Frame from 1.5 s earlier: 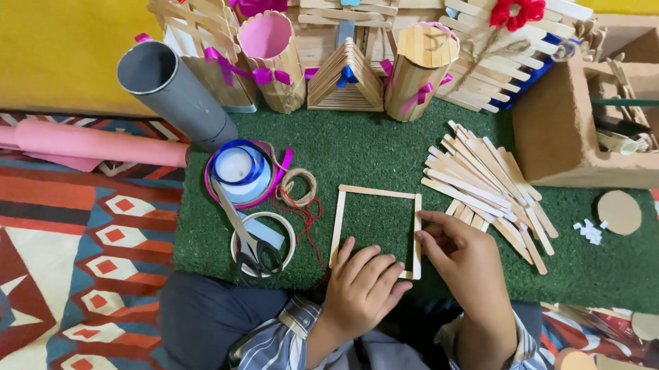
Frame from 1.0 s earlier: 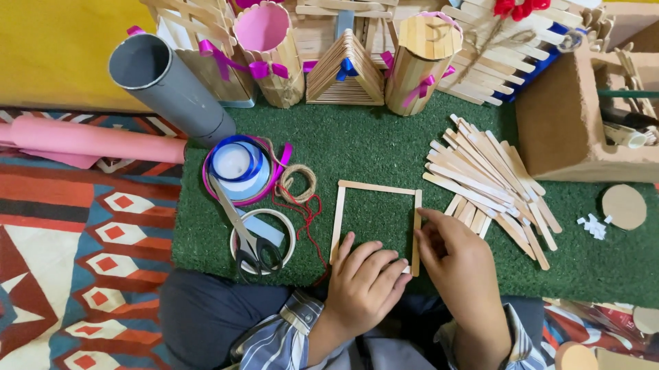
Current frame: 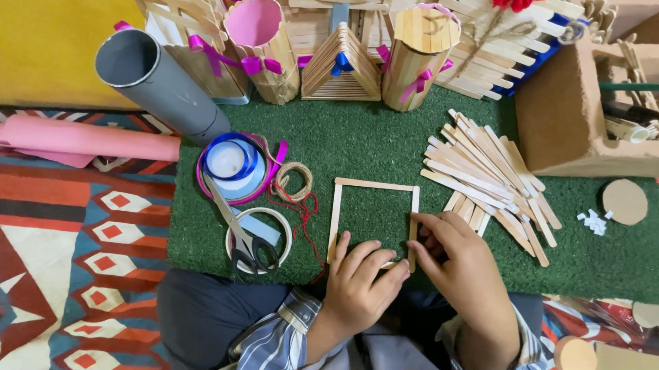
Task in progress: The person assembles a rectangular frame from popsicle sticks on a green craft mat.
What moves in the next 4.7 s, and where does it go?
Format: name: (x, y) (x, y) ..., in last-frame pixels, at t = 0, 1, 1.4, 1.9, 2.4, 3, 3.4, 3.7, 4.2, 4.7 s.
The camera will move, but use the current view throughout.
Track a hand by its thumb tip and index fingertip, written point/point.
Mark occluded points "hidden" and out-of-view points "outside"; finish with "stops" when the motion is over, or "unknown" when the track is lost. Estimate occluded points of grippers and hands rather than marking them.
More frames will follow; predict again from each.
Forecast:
square popsicle stick frame: (374, 225) (374, 224) (375, 224) (368, 223) (368, 223) (369, 220) (368, 219) (370, 217) (368, 219) (388, 234)
left hand: (403, 270)/(403, 262) (401, 271)/(405, 262) (402, 273)/(408, 262) (376, 283)/(382, 249) (362, 296)/(360, 238) (309, 260)/(309, 224) (368, 202)/(382, 164) (384, 190)/(399, 180) (391, 187)/(400, 187) (400, 199)/(415, 193)
right hand: (414, 248)/(413, 219) (416, 244)/(411, 216) (418, 241)/(412, 215) (412, 239)/(415, 217) (392, 248)/(394, 220) (365, 264)/(368, 240) (412, 200)/(421, 180) (406, 203)/(415, 177) (405, 205)/(415, 177) (419, 205)/(424, 187)

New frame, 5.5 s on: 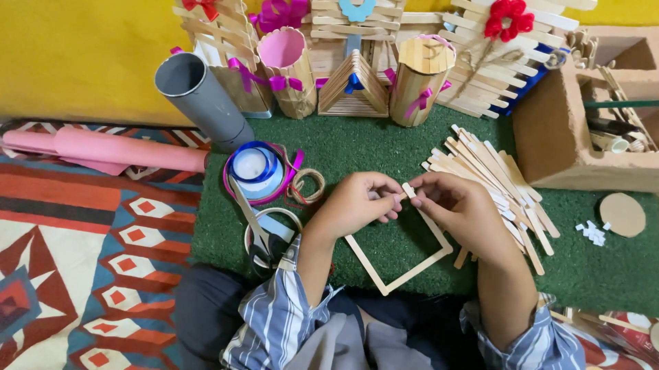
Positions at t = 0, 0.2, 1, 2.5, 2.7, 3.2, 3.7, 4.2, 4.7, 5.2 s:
left hand: (394, 201)/(403, 192) (392, 197)/(400, 190) (393, 199)/(402, 191) (399, 190)/(404, 188) (393, 185)/(397, 184) (387, 181)/(390, 177) (390, 182)/(386, 179) (392, 188)/(387, 181) (391, 191)/(394, 180) (388, 187)/(389, 183)
right hand: (416, 205)/(414, 188) (417, 204)/(411, 183) (416, 207)/(412, 189) (414, 203)/(411, 187) (423, 194)/(422, 173) (452, 234)/(452, 233) stops

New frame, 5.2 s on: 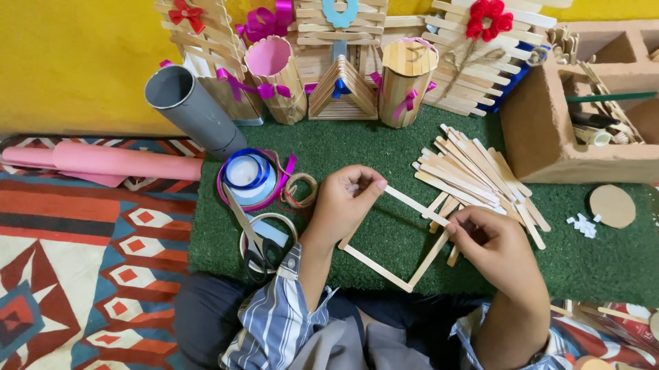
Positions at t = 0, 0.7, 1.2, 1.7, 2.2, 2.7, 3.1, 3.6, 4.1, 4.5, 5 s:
square popsicle stick frame: (396, 234) (431, 210) (443, 202) (443, 193) (436, 193) (434, 193) (426, 191) (402, 193) (404, 199) (412, 216) (408, 210)
left hand: (382, 187)/(384, 183) (369, 171)/(386, 178) (387, 193)/(389, 192) (370, 172)/(383, 172) (376, 178)/(394, 190) (375, 180)/(390, 189) (373, 178)/(379, 169) (355, 163)/(357, 160) (363, 169)/(365, 157) (376, 184)/(380, 159) (381, 180)/(376, 167)
right hand: (452, 229)/(448, 232) (493, 218)/(488, 215) (506, 214)/(500, 211) (504, 211)/(501, 207) (493, 210)/(490, 207) (493, 211)/(489, 207) (483, 214)/(479, 214) (447, 225)/(446, 227) (458, 233)/(454, 227) (437, 191)/(437, 169) (393, 171)/(386, 165)

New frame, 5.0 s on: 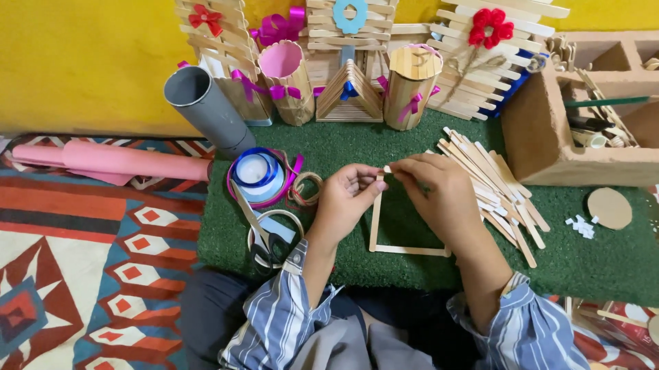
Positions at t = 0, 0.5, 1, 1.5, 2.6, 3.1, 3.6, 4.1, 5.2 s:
square popsicle stick frame: (412, 213) (412, 212) (412, 212) (413, 211) (406, 210) (403, 211) (383, 216) (384, 218) (390, 218)
left hand: (385, 184)/(381, 170) (385, 183)/(382, 170) (386, 182)/(383, 170) (378, 177)/(377, 172) (373, 174)/(373, 167) (369, 171)/(369, 165) (351, 174)/(353, 171) (354, 178)/(355, 174) (356, 179)/(357, 171)
right hand: (397, 174)/(392, 168) (392, 180)/(389, 176) (392, 180)/(389, 176) (418, 176)/(413, 148) (460, 176)/(453, 175) (452, 182)/(450, 180) (431, 185)/(427, 188) (429, 185)/(430, 192) (426, 181)/(427, 183)

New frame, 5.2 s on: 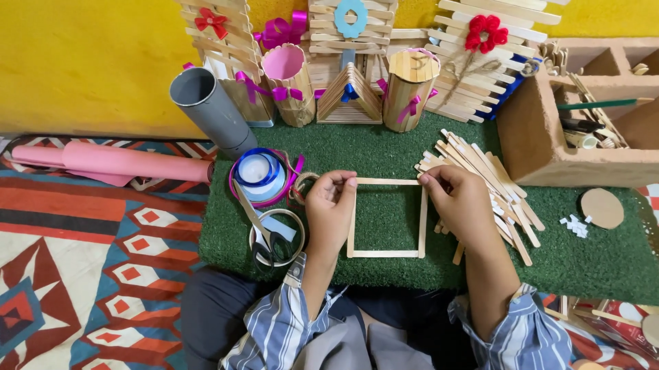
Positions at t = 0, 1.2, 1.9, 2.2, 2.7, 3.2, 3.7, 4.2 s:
single wooden popsicle stick: hidden hidden hidden (483, 199) (443, 206) (389, 234) (396, 238) (394, 238)
left hand: (355, 179)/(356, 172) (381, 245)/(373, 231) (378, 245)/(370, 236) (376, 248)/(372, 237) (403, 252)/(393, 199) (387, 251)/(394, 233) (389, 259)/(399, 234) (387, 263)/(397, 229)
right hand: (423, 182)/(423, 184) (412, 185)/(411, 180) (448, 177)/(441, 169) (475, 201)/(482, 195) (457, 234)/(458, 225) (408, 234)/(413, 217) (396, 242)/(404, 230) (394, 242)/(402, 232)

